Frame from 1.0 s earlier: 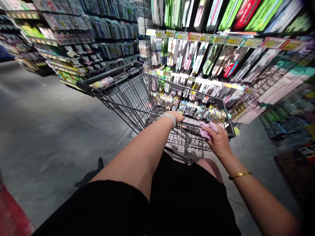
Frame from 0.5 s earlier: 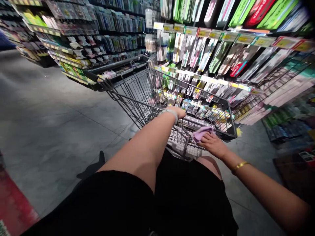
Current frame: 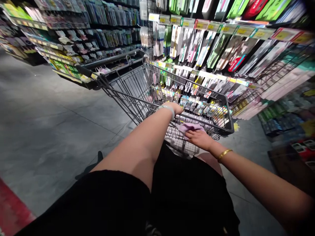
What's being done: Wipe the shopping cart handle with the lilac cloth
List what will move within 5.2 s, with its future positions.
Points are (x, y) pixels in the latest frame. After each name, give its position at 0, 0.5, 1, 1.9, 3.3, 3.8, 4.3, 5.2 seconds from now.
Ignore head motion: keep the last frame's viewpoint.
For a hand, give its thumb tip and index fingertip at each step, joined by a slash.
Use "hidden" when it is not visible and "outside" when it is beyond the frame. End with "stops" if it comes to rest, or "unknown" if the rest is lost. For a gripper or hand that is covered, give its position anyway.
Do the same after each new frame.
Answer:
lilac cloth: (190, 128) (195, 133) (213, 139) (217, 134) hidden (221, 150) (218, 145) (215, 137)
wire shopping cart: (162, 97) (161, 95) (163, 101) (165, 105) (172, 105) (171, 106) (168, 106) (168, 106)
right hand: (188, 139)/(187, 139) (191, 142)/(191, 141) (220, 140)/(213, 137) (218, 132)/(215, 133) unknown

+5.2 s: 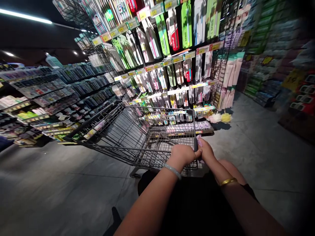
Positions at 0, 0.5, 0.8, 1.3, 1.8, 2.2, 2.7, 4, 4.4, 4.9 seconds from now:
lilac cloth: (199, 143) (195, 143) (191, 157) (190, 160) (190, 163) (191, 164) (187, 161) (169, 165) (173, 148) (175, 151)
wire shopping cart: (145, 138) (144, 136) (141, 135) (143, 133) (145, 134) (145, 134) (144, 136) (135, 138) (133, 140) (135, 141)
left hand: (204, 150)/(189, 156) (199, 149)/(184, 154) (190, 151)/(176, 156) (186, 155)/(173, 159) (186, 156)/(173, 160) (185, 158)/(172, 162) (179, 167)/(167, 169) (176, 178)/(168, 174) (177, 181)/(164, 182) (180, 194)/(170, 179)
right hand: (196, 144)/(195, 144) (192, 144)/(191, 142) (189, 151)/(188, 148) unknown

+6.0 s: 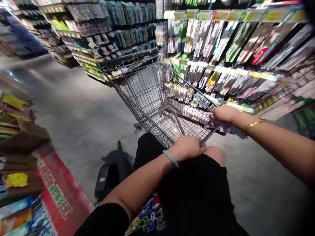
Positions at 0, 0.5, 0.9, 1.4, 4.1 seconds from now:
lilac cloth: (217, 123) (219, 121) (218, 135) (213, 137) hidden
wire shopping cart: (161, 104) (163, 101) (164, 101) (167, 102) (177, 99)
left hand: (210, 149)/(198, 149) (210, 148)/(198, 148) (207, 147)/(197, 147) (207, 147)/(196, 146) (209, 141)/(196, 143)
right hand: (209, 120)/(214, 120) (217, 125)/(217, 122) (215, 137)/(217, 134) (212, 137)/(216, 136) unknown

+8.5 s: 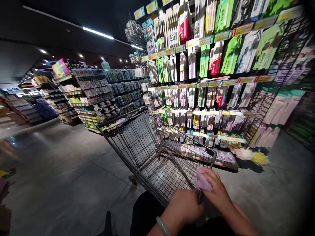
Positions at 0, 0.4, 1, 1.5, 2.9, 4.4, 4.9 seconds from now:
lilac cloth: (203, 180) (201, 172) (203, 169) (197, 187) (212, 173) (203, 176) (188, 185)
wire shopping cart: (160, 155) (160, 155) (161, 154) (160, 157) (183, 160) (203, 162) (208, 164)
left hand: (203, 205)/(198, 201) (204, 203)/(197, 189) (212, 194)/(198, 182) (180, 193)/(171, 188) (175, 165)/(173, 162) (181, 179)/(182, 172) (175, 186)/(175, 187)
right hand: (202, 183)/(197, 176) (201, 177)/(196, 168) (203, 173)/(199, 165) (200, 191)/(193, 180) (211, 174)/(208, 165) (211, 185)/(199, 171) (200, 195)/(182, 181)

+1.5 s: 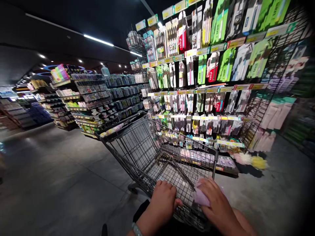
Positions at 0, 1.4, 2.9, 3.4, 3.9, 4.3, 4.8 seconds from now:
lilac cloth: (201, 195) (215, 180) (207, 183) (193, 193) (188, 202) (173, 200) (152, 196)
wire shopping cart: (162, 164) (186, 167) (206, 169) (212, 171) (209, 172) (202, 174) (203, 181)
left hand: (184, 201)/(175, 196) (178, 172)/(176, 169) (185, 186)/(185, 179) (179, 194)/(180, 195) (157, 185)/(157, 178) (157, 194)/(156, 176) (132, 196)/(136, 210)
right hand: (204, 199)/(196, 187) (215, 180)/(211, 171) (216, 193)/(202, 178) (205, 203)/(187, 189) (203, 215)/(183, 199) (176, 208)/(168, 191) (161, 199)/(145, 190)

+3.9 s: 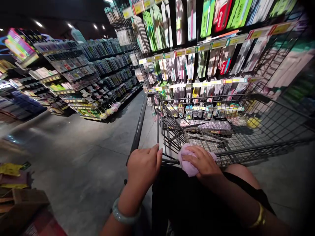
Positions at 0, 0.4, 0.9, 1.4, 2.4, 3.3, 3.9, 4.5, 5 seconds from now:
lilac cloth: (190, 161) (177, 161) (158, 161) (140, 147) (161, 163) (174, 173) (178, 182) (195, 167) (202, 161)
wire shopping cart: (212, 134) (205, 137) (206, 142) (204, 142) (206, 143) (203, 141) (195, 139) (192, 137) (192, 137)
left hand: (161, 152)/(160, 146) (161, 158)/(159, 144) (138, 163)/(144, 172) (137, 171)/(144, 177) (138, 177)/(145, 184) (137, 183)/(146, 187) (132, 187)/(140, 190) (132, 200)/(141, 200) (130, 209)/(140, 208)
right hand: (203, 168)/(185, 159) (180, 166)/(172, 155) (166, 162)/(150, 157) (146, 152)/(133, 147) (170, 173)/(156, 167) (183, 187)/(178, 179) (183, 191)/(175, 179) (198, 174)/(193, 167) (205, 169)/(201, 163)

